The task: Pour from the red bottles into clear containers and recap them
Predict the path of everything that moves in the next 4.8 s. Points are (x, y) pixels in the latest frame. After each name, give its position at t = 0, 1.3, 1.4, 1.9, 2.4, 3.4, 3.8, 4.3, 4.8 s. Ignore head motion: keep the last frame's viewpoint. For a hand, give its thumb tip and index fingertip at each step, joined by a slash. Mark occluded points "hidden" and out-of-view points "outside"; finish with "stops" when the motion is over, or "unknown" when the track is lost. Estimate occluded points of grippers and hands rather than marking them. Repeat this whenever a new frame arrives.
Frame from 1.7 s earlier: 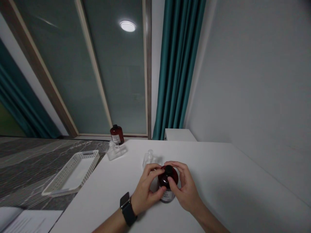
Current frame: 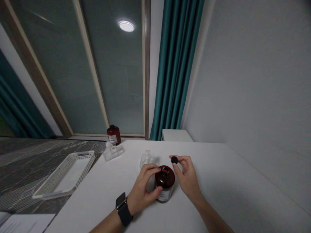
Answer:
red bottle with white label: (164, 184) (164, 184) (164, 184) (164, 184) (167, 172) (164, 153) stops
small black bottle cap: (174, 160) hidden hidden (182, 160) stops
clear plastic container: (148, 163) (148, 163) (148, 163) (148, 163) (148, 163) (148, 163) (148, 163) (151, 174) (153, 176)
white pump dispenser top: (147, 155) (147, 155) (147, 155) (147, 155) (147, 155) (147, 155) (147, 155) (151, 162) (152, 160)
left hand: (160, 186)/(161, 172) (148, 175)/(154, 171) (146, 174)/(152, 171) (144, 170)/(150, 170) (140, 165)/(145, 166) (138, 161)/(139, 153) (142, 166)/(143, 152) (147, 179)/(150, 159) (149, 177)/(150, 162)
right hand: (174, 163)/(178, 162) (181, 157)/(178, 153) (178, 160)/(174, 157) (164, 185)/(166, 164) (169, 170)/(173, 152) (171, 146)/(174, 138) (181, 153)/(177, 149) (160, 171)/(155, 161) (156, 184)/(155, 162)

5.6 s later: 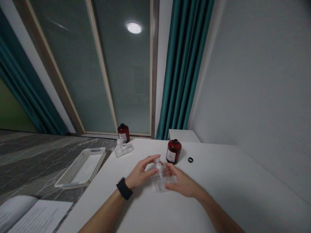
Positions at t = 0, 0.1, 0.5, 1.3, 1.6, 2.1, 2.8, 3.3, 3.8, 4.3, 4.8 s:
white pump dispenser top: (158, 164) (158, 164) (157, 165) (164, 166) (167, 169) (168, 169) (168, 169) (167, 169) (168, 169) (169, 167) (169, 166)
left hand: (159, 170)/(161, 156) (159, 169)/(160, 156) (159, 168)/(162, 157) (162, 182)/(162, 168) (162, 184)/(164, 168) stops
right hand: (165, 187)/(161, 166) (165, 187)/(161, 167) (163, 186)/(164, 168) (167, 177)/(165, 161) (166, 177)/(168, 156) (167, 174)/(168, 154) (167, 174)/(170, 154) (166, 177)/(167, 155) (169, 174)/(170, 154) (168, 173)/(169, 154) (167, 171)/(169, 153)

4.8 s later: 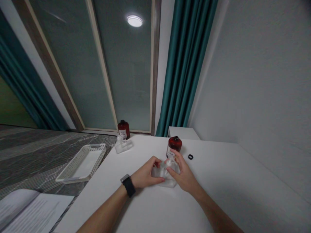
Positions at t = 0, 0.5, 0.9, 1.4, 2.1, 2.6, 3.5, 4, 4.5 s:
white pump dispenser top: (169, 162) (179, 157) (179, 156) (179, 154) (179, 154) (180, 154) (187, 151) (198, 154) (194, 159)
right hand: (167, 167)/(169, 150) (177, 159)/(182, 146) (178, 156)/(181, 146) (179, 155)/(182, 146) (180, 154)/(182, 146) (180, 155)/(183, 145) (188, 151)/(192, 148) (196, 154)/(201, 154) (191, 159)/(194, 158)

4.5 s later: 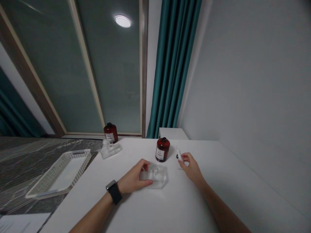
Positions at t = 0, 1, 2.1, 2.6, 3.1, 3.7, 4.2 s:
red bottle with white label: (163, 150) (163, 150) (163, 150) (163, 150) (163, 150) (163, 156) (163, 167)
clear plastic container: (154, 176) (154, 176) (153, 175) (152, 174) (146, 167) (143, 166) (143, 165)
white pump dispenser top: (181, 159) (187, 162) (185, 164) stops
left hand: (150, 182)/(150, 168) (150, 181)/(150, 168) (150, 180)/(149, 167) (149, 180)/(149, 168) (142, 170)/(141, 161) (140, 169)/(139, 160) (140, 169)/(138, 159)
right hand: (179, 160)/(182, 157) (185, 161)/(185, 160) (164, 169)/(160, 168) (162, 170)/(158, 169) (164, 145)/(168, 138) (162, 152)/(165, 144) (164, 164)/(163, 154)

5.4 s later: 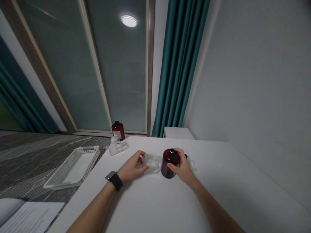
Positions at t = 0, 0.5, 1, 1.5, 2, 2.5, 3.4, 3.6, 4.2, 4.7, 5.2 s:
red bottle with white label: (170, 163) (170, 163) (169, 162) (169, 162) (167, 162) (168, 167) (168, 167) (168, 167) (168, 167) (169, 168) (171, 170)
clear plastic container: (150, 163) (150, 163) (150, 165) (153, 167) (152, 167) (150, 163) (151, 164) (151, 165) (150, 164) (151, 166) (153, 169)
left hand: (148, 166)/(146, 157) (148, 166)/(146, 157) (148, 168)/(147, 158) (155, 172)/(152, 159) (156, 174)/(152, 159) (154, 171)/(149, 150) (155, 171)/(151, 157) (155, 172)/(151, 159) (153, 172)/(149, 157) (156, 176)/(154, 153) (157, 179)/(155, 160)
right hand: (168, 164)/(172, 151) (166, 167)/(172, 147) (165, 165)/(170, 149) (163, 167)/(168, 153) (162, 166)/(167, 152) (163, 173)/(166, 156) (165, 175)/(167, 153) (164, 177)/(167, 153) (166, 176)/(167, 154) (170, 178)/(166, 156) (173, 181)/(167, 158)

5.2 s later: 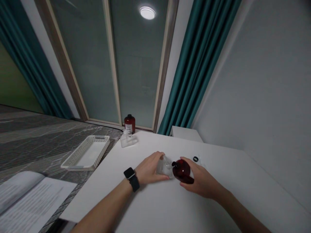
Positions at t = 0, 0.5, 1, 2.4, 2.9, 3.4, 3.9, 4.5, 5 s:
red bottle with white label: (183, 172) (186, 173) (187, 173) (188, 171) (189, 169) stops
clear plastic container: (165, 168) (167, 171) stops
left hand: (169, 179)/(167, 159) (172, 182)/(167, 164) (173, 184)/(168, 165) (173, 183)/(168, 166) (173, 182)/(168, 164) stops
right hand: (184, 183)/(179, 159) (188, 185)/(179, 158) (190, 185)/(180, 158) (193, 183)/(179, 157) (193, 181)/(178, 156) stops

